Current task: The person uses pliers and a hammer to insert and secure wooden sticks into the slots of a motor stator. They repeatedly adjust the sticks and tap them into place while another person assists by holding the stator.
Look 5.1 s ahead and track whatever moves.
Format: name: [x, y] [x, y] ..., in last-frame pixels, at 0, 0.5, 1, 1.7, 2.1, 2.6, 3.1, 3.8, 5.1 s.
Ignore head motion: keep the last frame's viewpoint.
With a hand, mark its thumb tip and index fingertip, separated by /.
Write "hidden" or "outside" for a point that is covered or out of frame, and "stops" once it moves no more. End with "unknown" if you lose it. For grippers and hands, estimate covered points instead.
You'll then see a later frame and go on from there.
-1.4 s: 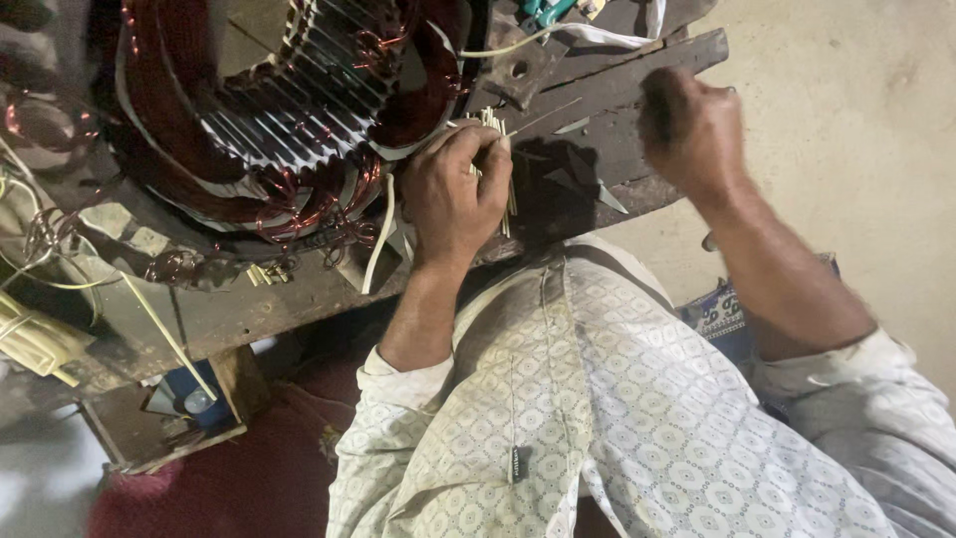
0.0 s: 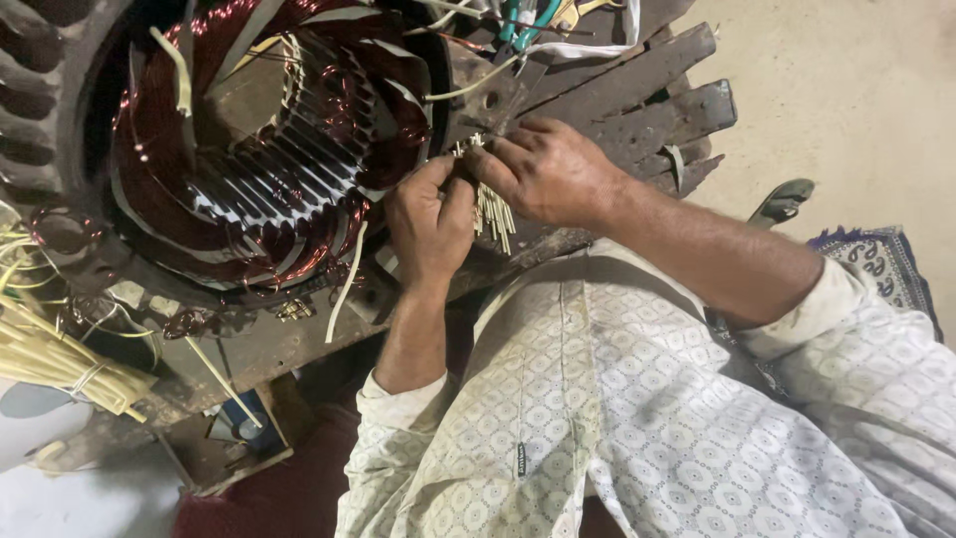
small metal scraper blade: hidden hidden [528, 167] [581, 170] [611, 172] [621, 149] [614, 154] [605, 160] hidden
left hand: [464, 170]/[469, 161] [470, 171]/[474, 165] [477, 183]/[479, 174] [475, 180]/[480, 169] [488, 180]/[490, 171] [485, 183]/[489, 173] [475, 182]/[481, 170] [485, 176]/[489, 166] [468, 189]/[484, 175]
right hand: [510, 173]/[490, 152] [512, 173]/[483, 149] [540, 175]/[531, 170] [534, 180]/[537, 142] [592, 180]/[600, 168] [594, 151]/[601, 164] [545, 181]/[534, 168] [593, 149]/[605, 164] [517, 199]/[506, 193]

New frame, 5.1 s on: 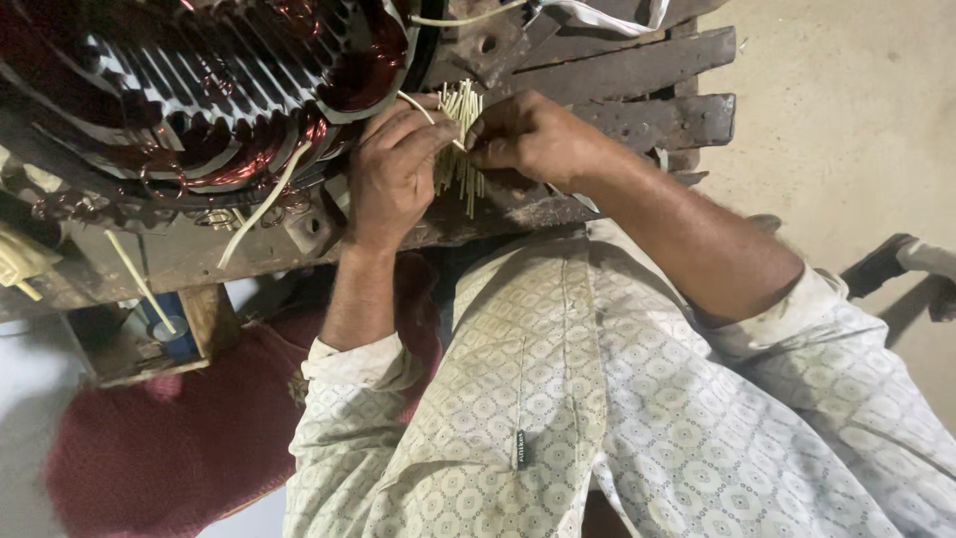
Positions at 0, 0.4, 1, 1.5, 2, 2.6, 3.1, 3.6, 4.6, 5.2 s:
small metal scraper blade: hidden [621, 130] [597, 129] [541, 170] [524, 186] [497, 227] [488, 193] [606, 125] outside outside
copper lead wire with cream sleeve: [423, 112] [409, 98] [391, 116] [408, 126] [437, 110] [432, 122] [426, 114] [445, 89] [352, 80] hidden
copper lead wire with cream sleeve: [469, 19] [469, 19] [469, 19] [469, 19] [469, 19] [469, 19] [469, 19] [469, 19] outside hidden
left hand: [437, 137]/[456, 126] [455, 134]/[438, 108] [360, 140]/[387, 113] [409, 187]/[405, 164] [448, 128]/[435, 117] [443, 142]/[428, 129] [441, 141]/[427, 130] [476, 103]/[444, 100] outside outside
right hand: [489, 163]/[480, 153] [611, 135]/[601, 110] [591, 139]/[579, 105] [538, 153]/[520, 151] [522, 166]/[492, 164] [474, 198]/[470, 208] [471, 177]/[456, 175] [611, 131]/[600, 123] outside outside

